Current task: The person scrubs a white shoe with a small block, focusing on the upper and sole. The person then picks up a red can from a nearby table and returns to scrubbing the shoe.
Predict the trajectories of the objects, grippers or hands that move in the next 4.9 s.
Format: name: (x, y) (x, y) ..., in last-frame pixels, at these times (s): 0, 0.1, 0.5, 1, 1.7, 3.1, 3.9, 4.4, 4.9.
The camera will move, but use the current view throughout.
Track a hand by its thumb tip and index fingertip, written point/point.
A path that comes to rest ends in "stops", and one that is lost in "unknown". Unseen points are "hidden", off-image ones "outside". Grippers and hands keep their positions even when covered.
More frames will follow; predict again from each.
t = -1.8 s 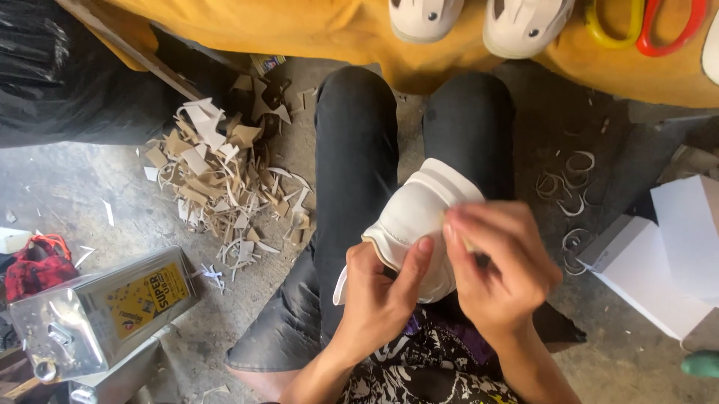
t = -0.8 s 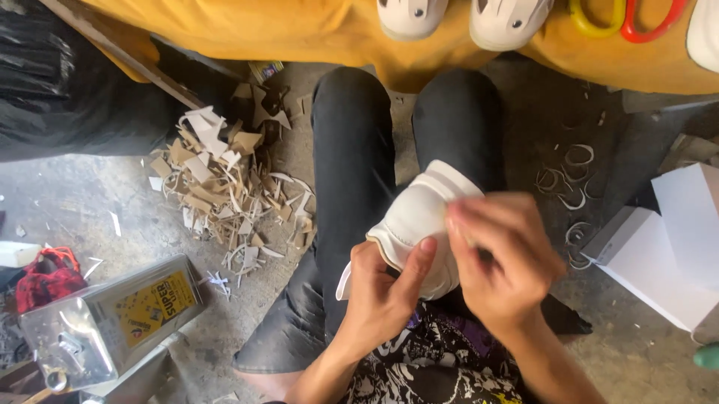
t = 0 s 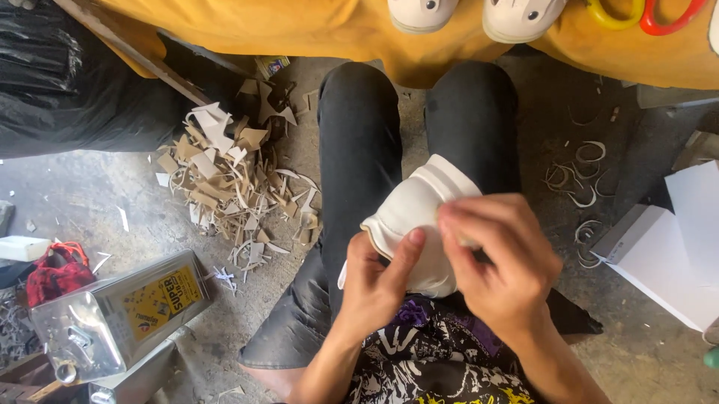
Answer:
white sneaker with straps: (418, 219) (420, 216) (421, 213) (421, 215) (427, 222) (427, 221) (423, 217) (418, 204) (415, 200)
small tan rubber block: (463, 233) (469, 231) (468, 225) (466, 217) (479, 230) (486, 226) (453, 170) (448, 168) (444, 168)
left hand: (422, 237)/(432, 239) (427, 236)/(436, 243) (432, 232)/(441, 237) (431, 231)/(440, 235) (436, 237)/(443, 242) (432, 235)/(436, 250) (423, 169)/(422, 202) (420, 162)/(419, 199) (412, 158)/(413, 194)
right hand: (441, 222)/(445, 210) (444, 214)/(450, 205) (440, 219)/(444, 216) (446, 213)/(453, 209) (465, 220)/(473, 210) (477, 225)/(486, 212) (433, 158)/(430, 157) (428, 151)/(424, 151) (424, 149)/(421, 149)

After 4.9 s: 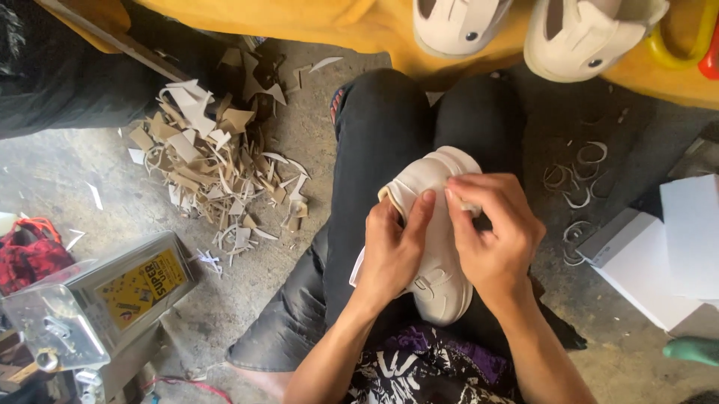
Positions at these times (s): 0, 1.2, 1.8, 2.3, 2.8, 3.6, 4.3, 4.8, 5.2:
white sneaker with straps: (435, 233) (427, 233) (425, 233) (426, 236) (425, 238) (430, 267) (430, 286) (426, 284) (413, 269)
small tan rubber block: (467, 203) (459, 186) (453, 183) (453, 187) (450, 193) (539, 274) (527, 291) (524, 291) (520, 289)
left hand: (435, 190)/(431, 225) (428, 182)/(420, 224) (425, 183)/(419, 222) (422, 182)/(423, 215) (423, 185)/(423, 212) (416, 283)/(412, 262) (433, 309)/(434, 284) (428, 308)/(428, 281) (395, 266)/(391, 239)
right hand: (447, 180)/(444, 182) (435, 167)/(433, 169) (433, 164)/(430, 165) (432, 169)/(429, 172) (434, 169)/(429, 174) (533, 282)/(544, 250) (523, 301)/(527, 269) (520, 301)/(523, 267) (517, 300)/(519, 266)

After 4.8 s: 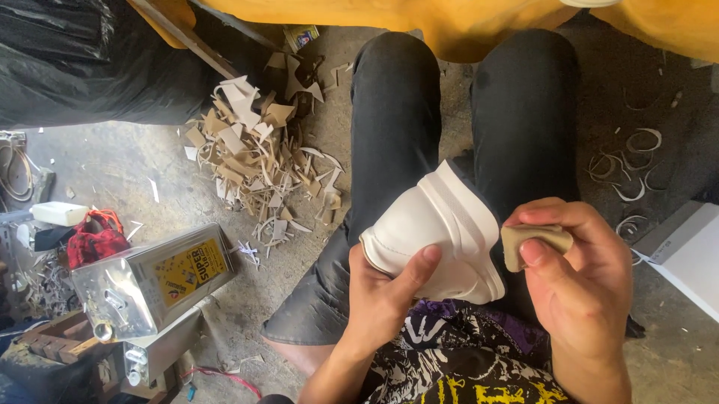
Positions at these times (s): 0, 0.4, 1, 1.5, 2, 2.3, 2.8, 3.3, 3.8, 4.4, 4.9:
white sneaker with straps: (433, 236) (423, 229) (431, 228) (419, 251) (421, 274) (430, 266) (428, 262) (432, 261) (433, 258) (434, 250) (435, 249)
small tan rubber block: (531, 244) (529, 242) (519, 242) (460, 271) (462, 312) (478, 309) (465, 309) (483, 308) (489, 308) (490, 296) (486, 294)
left hand: (433, 255)/(436, 235) (404, 221)/(404, 203) (422, 234)/(424, 217) (424, 286)/(427, 260) (433, 324)/(404, 300) (440, 309)/(422, 278) (444, 308)/(428, 295) (444, 314)/(411, 293) (447, 308)/(416, 287) (448, 303)/(414, 286) (446, 298)/(415, 278)
right hand: (528, 254)/(531, 219) (525, 254)/(527, 220) (509, 259)/(513, 216) (441, 274)/(449, 257) (441, 311)/(446, 308) (446, 294)/(457, 294) (456, 311)/(462, 314) (454, 297)/(464, 296) (457, 285)/(469, 292) (458, 275)/(471, 281) (455, 276)/(467, 280)

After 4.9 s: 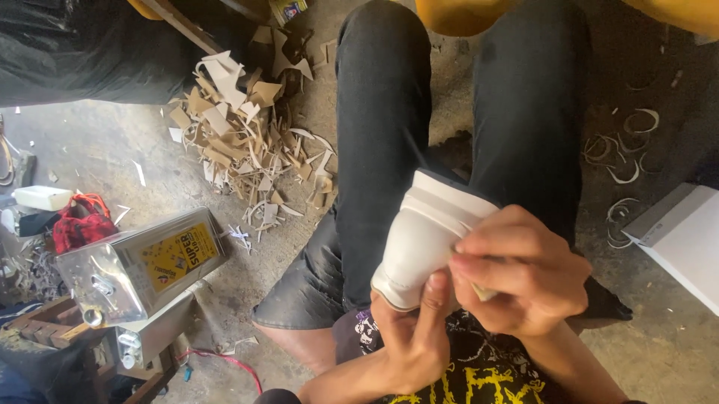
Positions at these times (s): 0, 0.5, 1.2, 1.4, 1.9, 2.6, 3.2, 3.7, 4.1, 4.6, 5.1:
white sneaker with straps: (427, 239) (427, 233) (428, 224) (429, 195) (437, 176) (447, 192) (447, 182) (466, 204) (461, 209) (485, 208) (500, 194)
small tan rubber block: (479, 287) (495, 279) (552, 230) (533, 162) (521, 162) (488, 159) (468, 204) (532, 219) (626, 303) (612, 255) (577, 279)
left hand: (438, 290)/(406, 269) (431, 267)/(429, 246) (416, 251)/(418, 227) (402, 185)/(414, 173) (455, 122)/(434, 154) (430, 195)/(435, 177) (429, 218)/(460, 206) (435, 236)/(460, 235) (458, 303)/(496, 258) (544, 296)/(551, 263) (540, 290)/(548, 259)
right hand: (447, 267)/(459, 273) (471, 271)/(485, 271) (547, 234)/(562, 207) (535, 169)/(541, 139) (520, 163)/(520, 137) (463, 161)/(471, 142) (457, 180)/(462, 167) (499, 219)/(514, 192) (584, 314)/(602, 277) (588, 260)/(594, 234) (568, 250)/(586, 240)

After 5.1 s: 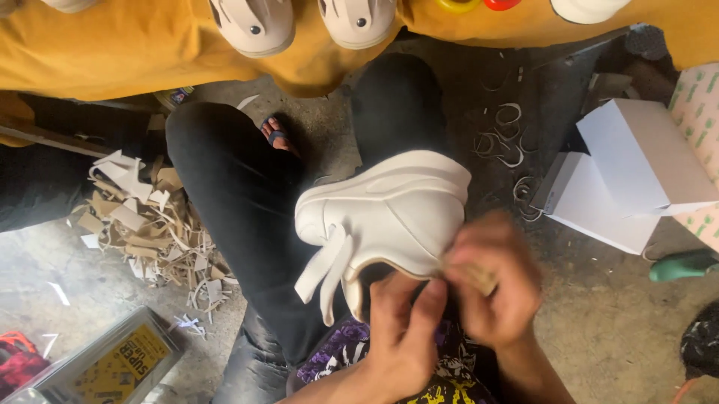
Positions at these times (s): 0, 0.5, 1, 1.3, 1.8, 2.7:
white sneaker with straps: (384, 222) (393, 223) (390, 222) (389, 220) (386, 226) (384, 243)
small tan rubber block: (472, 275) (458, 297) (455, 292) (488, 231) (489, 217) (454, 201)
left hand: (439, 297)/(437, 268) (430, 317)/(423, 270) (420, 321)/(415, 269) (412, 320)/(411, 266) (409, 327)/(407, 273) (381, 340)/(399, 311)
right hand: (459, 251)/(468, 239) (443, 271)/(447, 266) (423, 275)/(436, 265) (462, 242)/(469, 232) (466, 228)/(474, 216) (462, 212)/(450, 193)

